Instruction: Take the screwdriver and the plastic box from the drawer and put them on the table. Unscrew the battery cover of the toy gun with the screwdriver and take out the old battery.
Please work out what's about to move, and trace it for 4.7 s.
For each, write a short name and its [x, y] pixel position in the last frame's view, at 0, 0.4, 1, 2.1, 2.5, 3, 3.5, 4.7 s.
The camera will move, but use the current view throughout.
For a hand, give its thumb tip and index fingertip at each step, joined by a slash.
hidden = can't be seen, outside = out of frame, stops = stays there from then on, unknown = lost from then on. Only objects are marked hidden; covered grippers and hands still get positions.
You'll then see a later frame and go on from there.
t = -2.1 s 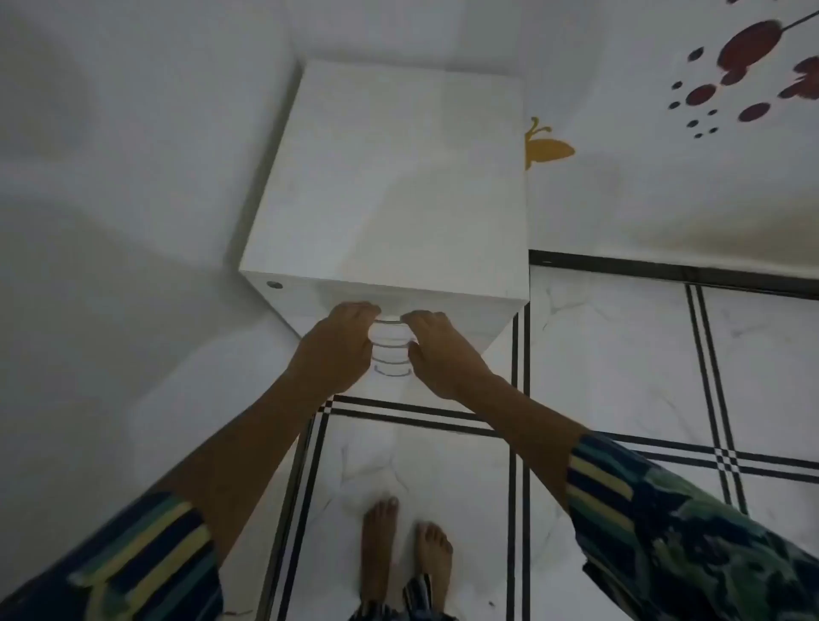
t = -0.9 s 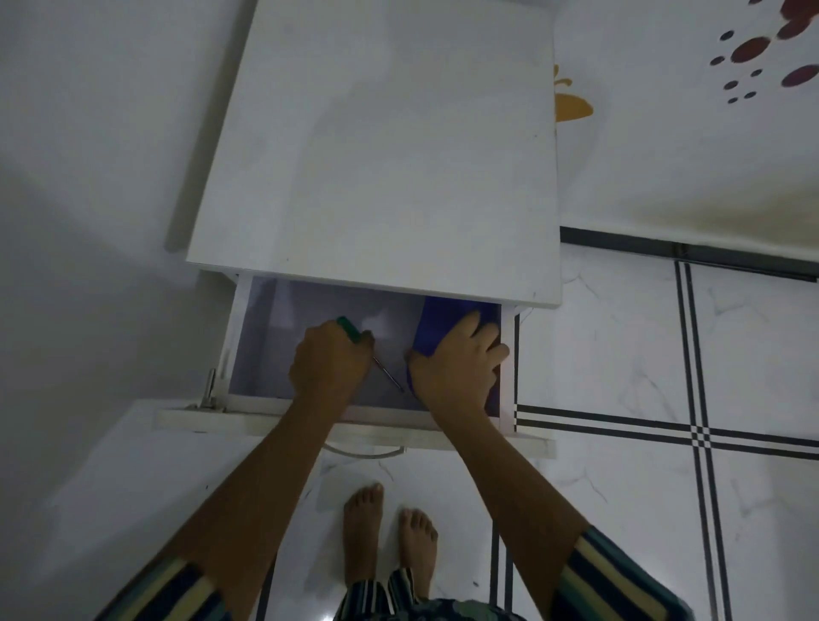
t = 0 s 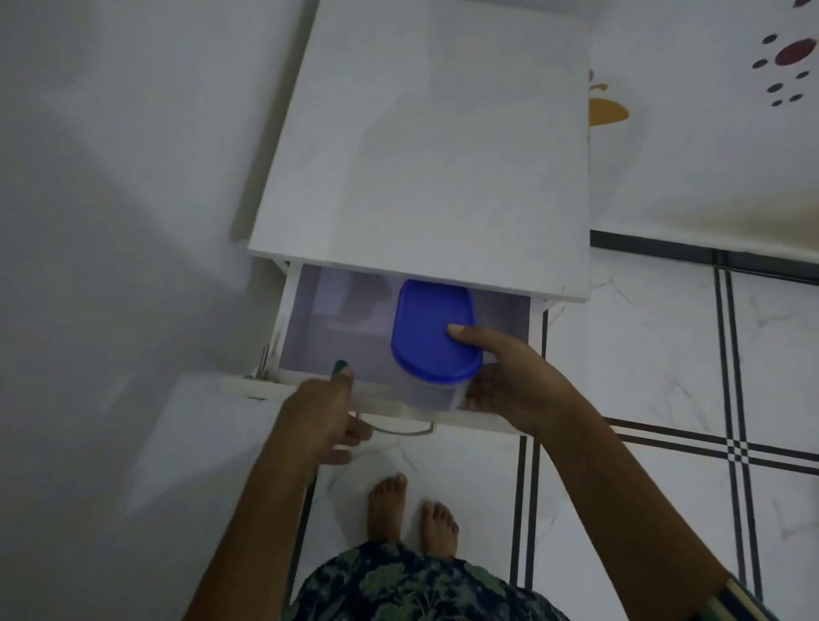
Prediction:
white drawer: [390, 356] [376, 331] [404, 285] hidden hidden hidden hidden hidden
green-handled screwdriver: [342, 384] [341, 370] [368, 279] hidden hidden outside outside hidden
plastic box with blue lid: [435, 335] [460, 318] [478, 259] hidden hidden outside outside outside
left hand: [348, 362]/[359, 401] [340, 342]/[369, 371] [369, 256]/[386, 268] unknown
right hand: [451, 332]/[445, 341] [485, 336]/[469, 323] [504, 273]/[500, 260] unknown

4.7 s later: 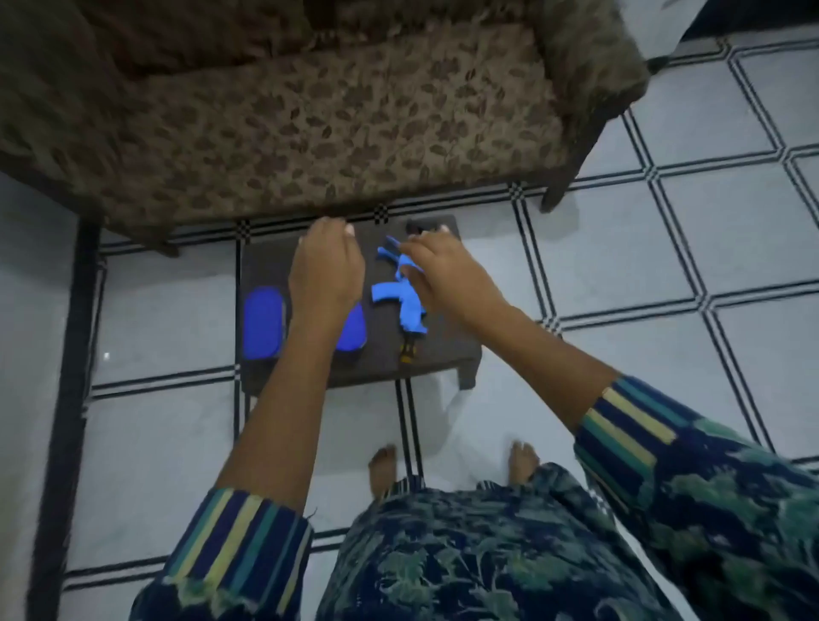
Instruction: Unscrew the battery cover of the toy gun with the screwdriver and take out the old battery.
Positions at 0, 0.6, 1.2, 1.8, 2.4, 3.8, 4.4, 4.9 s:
left hand: [342, 228]/[343, 243] [446, 159]/[441, 186] [380, 101]/[388, 125] [366, 172]/[374, 190] [351, 268]/[362, 266] [340, 311]/[345, 328] [350, 265]/[352, 275] [368, 272]/[365, 278]
right hand: [408, 267]/[410, 254] [502, 160]/[488, 167] [424, 59]/[421, 69] [349, 123]/[331, 142] [316, 255]/[313, 273] [330, 316]/[333, 329] [314, 284]/[312, 299] [314, 303]/[313, 308]

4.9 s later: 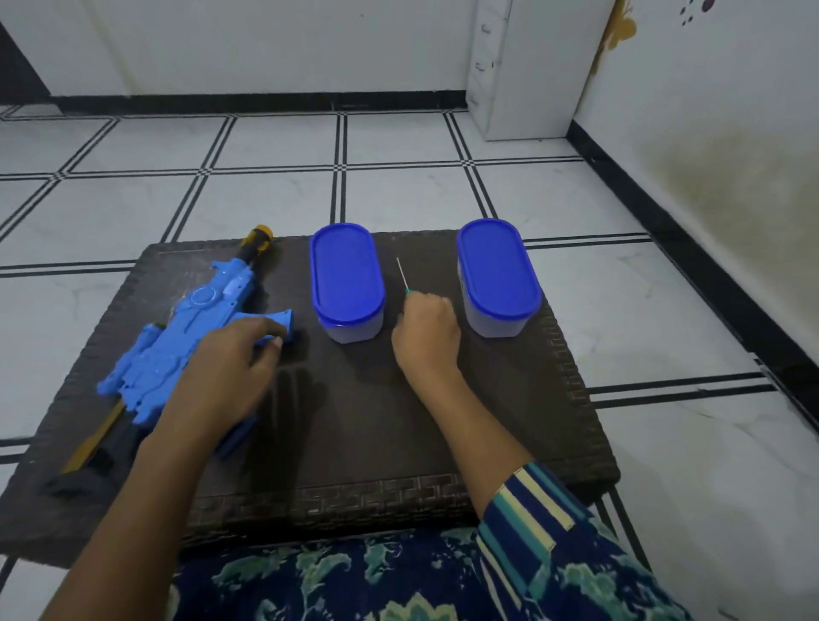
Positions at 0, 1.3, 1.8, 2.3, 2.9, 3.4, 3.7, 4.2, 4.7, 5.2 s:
green-handled screwdriver: [407, 288] [220, 360] [214, 367] [201, 372] [191, 381] [184, 381] [174, 391] [178, 389] [181, 386] [253, 340]
blue toy gun: [186, 343] [175, 346] [173, 347] [173, 344] [170, 346] [167, 347] stops
left hand: [276, 341]/[288, 332] [216, 415]/[223, 382] [223, 433]/[222, 380] stops
right hand: [408, 313]/[410, 306] [191, 350]/[195, 321] [188, 354]/[191, 323] [182, 359]/[172, 320] [171, 358]/[172, 321] [178, 358]/[175, 318] [151, 369]/[166, 332] [172, 361]/[172, 326] [185, 350]/[191, 312] [267, 302]/[278, 281]

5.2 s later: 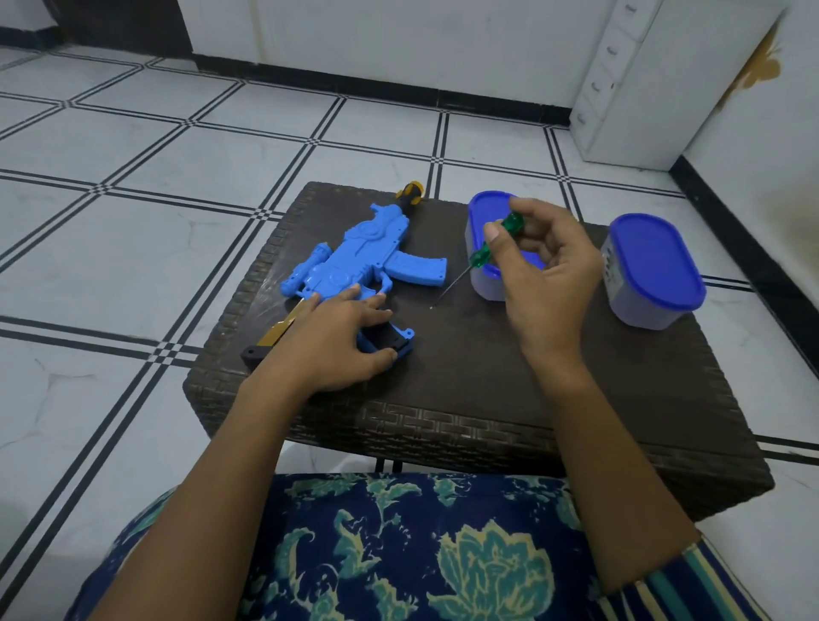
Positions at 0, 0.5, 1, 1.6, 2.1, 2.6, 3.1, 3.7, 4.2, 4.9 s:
green-handled screwdriver: [484, 255] [503, 294] [505, 332] [511, 341] [516, 349] hidden hidden [487, 278] [476, 291] [460, 284]
black battery cover: [385, 338] [385, 338] [385, 338] [385, 338] [391, 328] [426, 309] [442, 326] [453, 337] stops
left hand: [396, 348]/[394, 302] [404, 353]/[395, 305] [406, 348]/[385, 323] [404, 349]/[376, 344] [403, 333]/[373, 339] [415, 276]/[420, 308] [390, 370]/[404, 311] [433, 361]/[418, 312] [435, 354]/[413, 290] [431, 351]/[413, 290]
right hand: [495, 227]/[510, 209] [510, 271]/[531, 263] [516, 331]/[513, 316] [424, 342]/[408, 309] [418, 337]/[392, 321] [411, 337]/[423, 289] [428, 337]/[446, 314] [481, 284]/[495, 289] [465, 274]/[473, 291] [449, 269]/[457, 287]

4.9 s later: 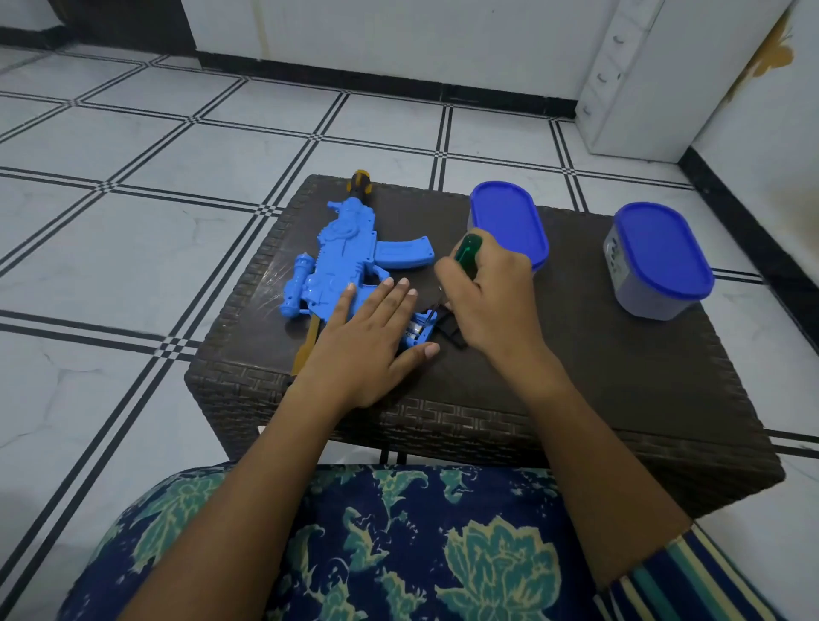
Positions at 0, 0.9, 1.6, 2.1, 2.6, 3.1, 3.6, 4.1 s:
green-handled screwdriver: [458, 271] [454, 269] [482, 267] [509, 258] [602, 264] [527, 277] [454, 277] [449, 280]
left hand: [431, 342]/[414, 280] [426, 328]/[414, 282] [424, 315]/[418, 297] [415, 276]/[397, 292] [506, 325]/[487, 330] [448, 351]/[416, 289] [422, 345]/[408, 289] [424, 330]/[409, 289]
right hand: [448, 258]/[457, 276] [443, 259]/[451, 270] [477, 248]/[479, 258] [505, 242]/[507, 252] [598, 247]/[591, 255] [510, 258]/[512, 276] [442, 268]/[452, 285] [432, 272]/[439, 286]

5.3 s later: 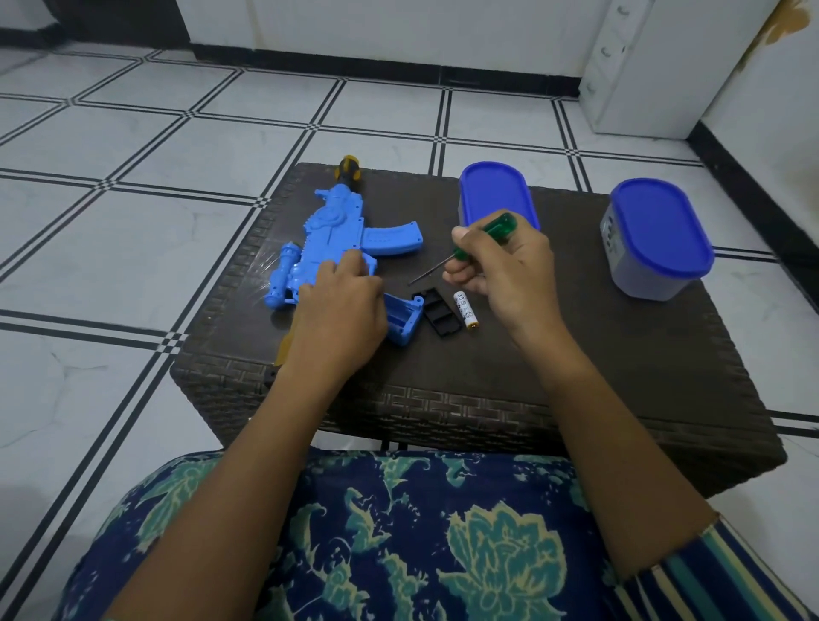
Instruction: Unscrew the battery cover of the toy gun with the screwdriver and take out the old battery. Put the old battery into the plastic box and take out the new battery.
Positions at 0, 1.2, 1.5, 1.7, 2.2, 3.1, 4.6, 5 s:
green-handled screwdriver: [465, 251] [569, 254] [529, 259] [513, 275] [495, 292] [500, 317] stops
blue toy gun: [329, 245] [340, 261] [338, 249] [333, 249] [327, 254] [335, 181] [337, 195] [338, 198]
left hand: [370, 290]/[367, 306] [505, 317]/[488, 313] [397, 317]/[359, 283] [375, 333]/[334, 278] [343, 315]/[294, 274] [298, 277]/[265, 211] [307, 289]/[271, 225] [310, 290]/[272, 225]
right hand: [460, 231]/[463, 246] [561, 235]/[559, 250] [515, 227]/[522, 256] [486, 235]/[514, 275] [477, 289]/[509, 292] [326, 301]/[350, 268] [335, 288]/[344, 273] [345, 283]/[349, 271]

